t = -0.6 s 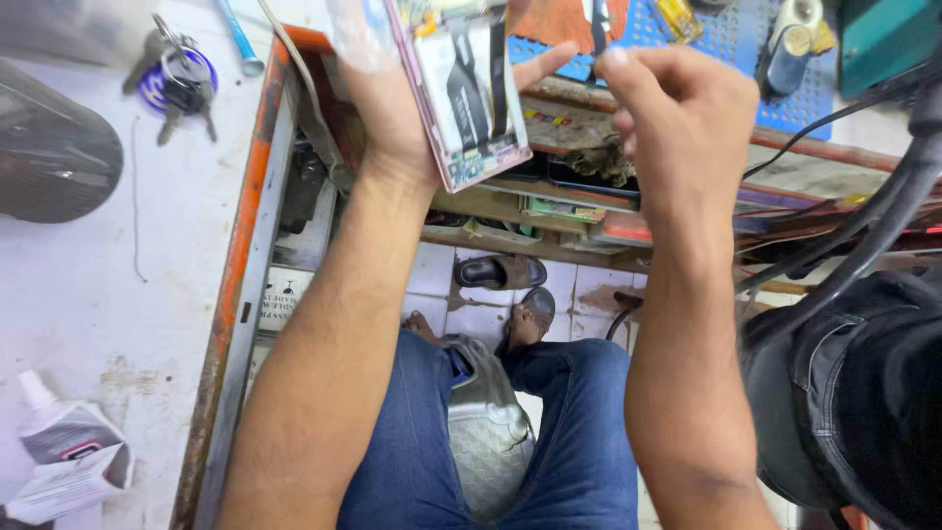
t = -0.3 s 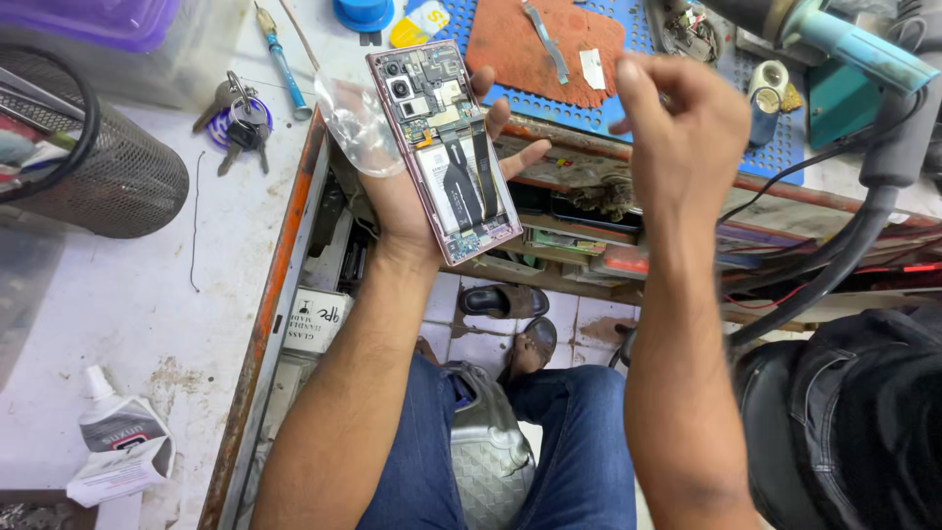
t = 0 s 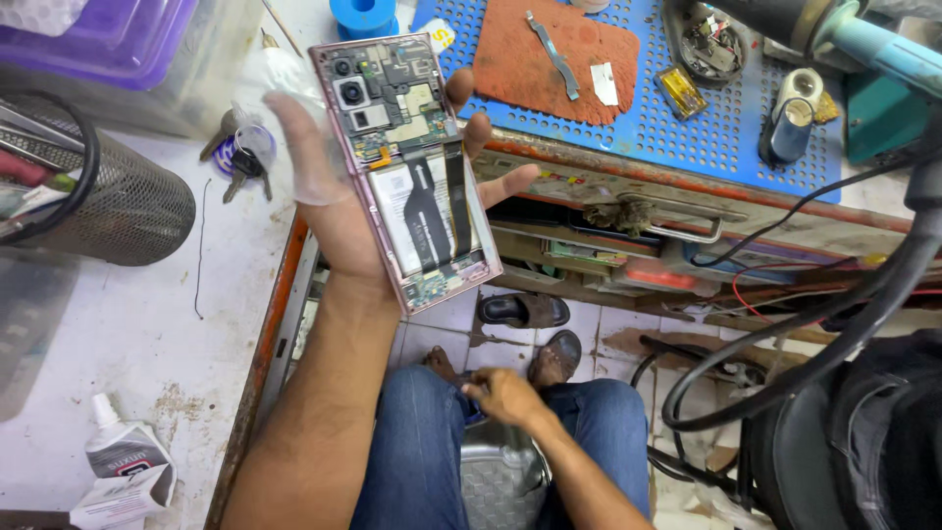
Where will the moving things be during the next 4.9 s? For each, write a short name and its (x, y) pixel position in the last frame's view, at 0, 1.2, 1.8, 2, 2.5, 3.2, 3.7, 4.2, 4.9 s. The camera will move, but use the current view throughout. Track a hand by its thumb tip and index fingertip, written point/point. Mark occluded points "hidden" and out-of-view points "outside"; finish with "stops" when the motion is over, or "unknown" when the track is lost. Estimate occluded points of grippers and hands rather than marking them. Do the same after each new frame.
pink smartphone with open back and clinging clear film: (405, 174) (349, 236) (431, 160) (464, 105) (503, 121) (507, 173) (512, 166) (507, 223) (526, 273)
left hand: (273, 117)/(403, 99) (165, 195)/(349, 111) (276, 110)/(427, 79) (317, 41)/(479, 0) (364, 56)/outside (451, 111)/(432, 72) (447, 90)/(451, 46) (403, 123)/(483, 88) (493, 180)/(524, 167)
right hand: (443, 378)/(455, 370) (459, 335)/(478, 304) (521, 334)/(545, 295) (585, 322)/(620, 285) (603, 337)/(613, 308) (522, 242)/(558, 186) (560, 223)/(575, 194) (571, 260)/(578, 217) (593, 205)/(597, 200)

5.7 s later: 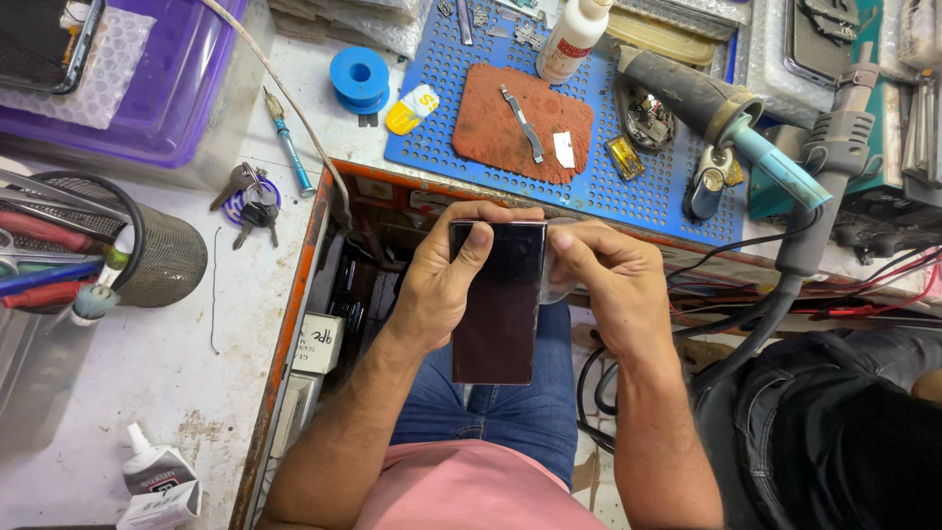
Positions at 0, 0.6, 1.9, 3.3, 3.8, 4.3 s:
right hand: (561, 243)/(555, 234) (559, 248)/(562, 246) (572, 225)/(574, 231) (556, 239)/(558, 248) (553, 226)/(550, 230) (552, 236)/(556, 227)

